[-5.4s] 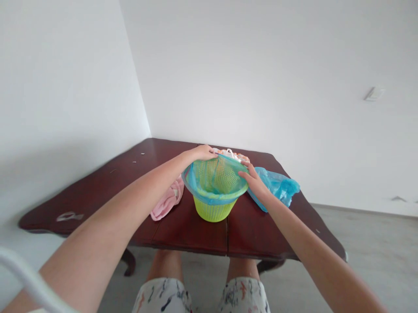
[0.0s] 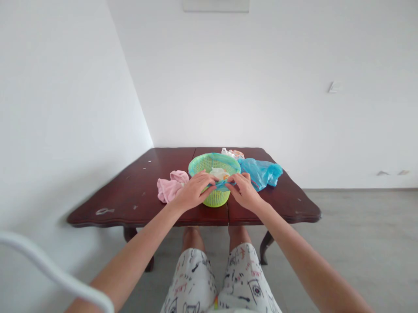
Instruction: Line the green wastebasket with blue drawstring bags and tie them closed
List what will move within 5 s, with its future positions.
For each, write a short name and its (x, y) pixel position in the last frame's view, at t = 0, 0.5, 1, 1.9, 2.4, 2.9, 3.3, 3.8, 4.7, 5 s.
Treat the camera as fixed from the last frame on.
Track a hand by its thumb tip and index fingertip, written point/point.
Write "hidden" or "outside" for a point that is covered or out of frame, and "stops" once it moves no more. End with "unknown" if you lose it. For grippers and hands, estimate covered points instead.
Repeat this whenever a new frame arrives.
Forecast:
blue drawstring bag: (215, 170) (220, 174) (224, 178) (224, 175) (226, 170) (226, 172) (228, 168) (226, 181) (228, 188) (227, 189)
left hand: (216, 188)/(216, 189) (221, 177)/(216, 184) (197, 158)/(197, 173) (201, 149)/(200, 149) (195, 160)/(195, 153) (212, 156)/(215, 160) (199, 152)/(199, 160) (190, 182)/(190, 183) (191, 199)/(187, 193) (192, 206)/(187, 215)
right hand: (227, 183)/(228, 185) (228, 178)/(237, 183) (254, 170)/(261, 175) (245, 155)/(245, 157) (251, 159)/(250, 151) unknown

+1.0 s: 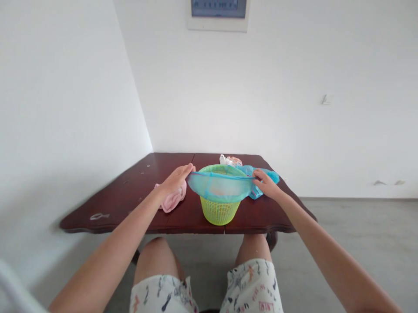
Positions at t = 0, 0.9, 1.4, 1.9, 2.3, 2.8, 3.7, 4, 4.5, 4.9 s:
blue drawstring bag: (221, 184) (221, 181) (223, 176) (223, 178) (225, 174) (222, 188) (224, 196) (223, 196) (221, 198) (231, 193)
left hand: (195, 165)/(194, 179) (199, 156)/(198, 156) (193, 166)/(193, 159) (209, 163)/(212, 166) (196, 159)/(196, 166) (187, 188)/(186, 189) (187, 205)/(183, 199) (187, 212)/(182, 221) (174, 192)/(163, 173) (184, 204)/(170, 166)
right hand: (250, 177)/(256, 182) (241, 162)/(242, 164) (247, 166)/(246, 158) unknown

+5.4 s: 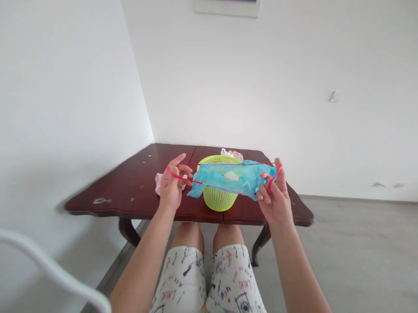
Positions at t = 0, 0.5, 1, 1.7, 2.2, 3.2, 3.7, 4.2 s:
blue drawstring bag: (229, 178) (223, 166) (237, 172) (223, 170) (230, 182) (234, 175) (230, 168) (219, 133)
right hand: (268, 179)/(277, 160) (270, 151)/(269, 136) (241, 146)/(238, 156) (242, 157)/(247, 173) (238, 151)/(227, 156) (233, 165)/(237, 160) (245, 154)/(246, 151) (223, 129)/(227, 104)

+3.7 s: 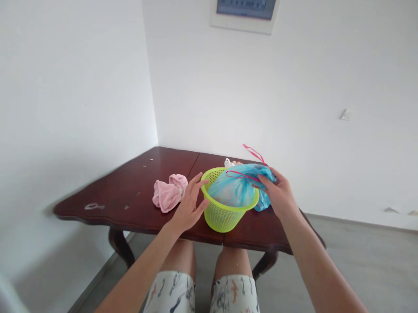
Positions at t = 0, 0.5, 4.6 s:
blue drawstring bag: (236, 185) (233, 147) (212, 163)
left hand: (208, 198)/(209, 182) (197, 203)/(203, 193) (235, 210)/(217, 195)
right hand: (255, 172)/(255, 168) (232, 141)/(239, 116) unknown

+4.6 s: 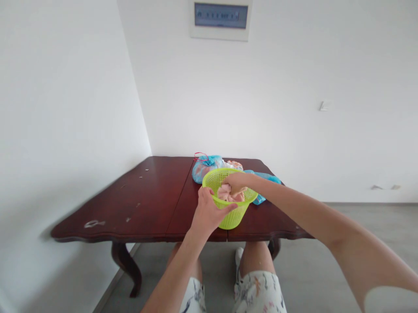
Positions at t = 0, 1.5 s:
green wastebasket: (230, 202) (222, 195)
left hand: (234, 204)/(216, 193) (178, 206)/(172, 194)

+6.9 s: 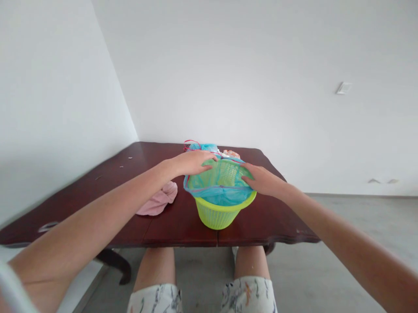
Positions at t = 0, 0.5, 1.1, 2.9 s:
blue drawstring bag: (219, 183) (220, 183) (222, 185) (220, 194)

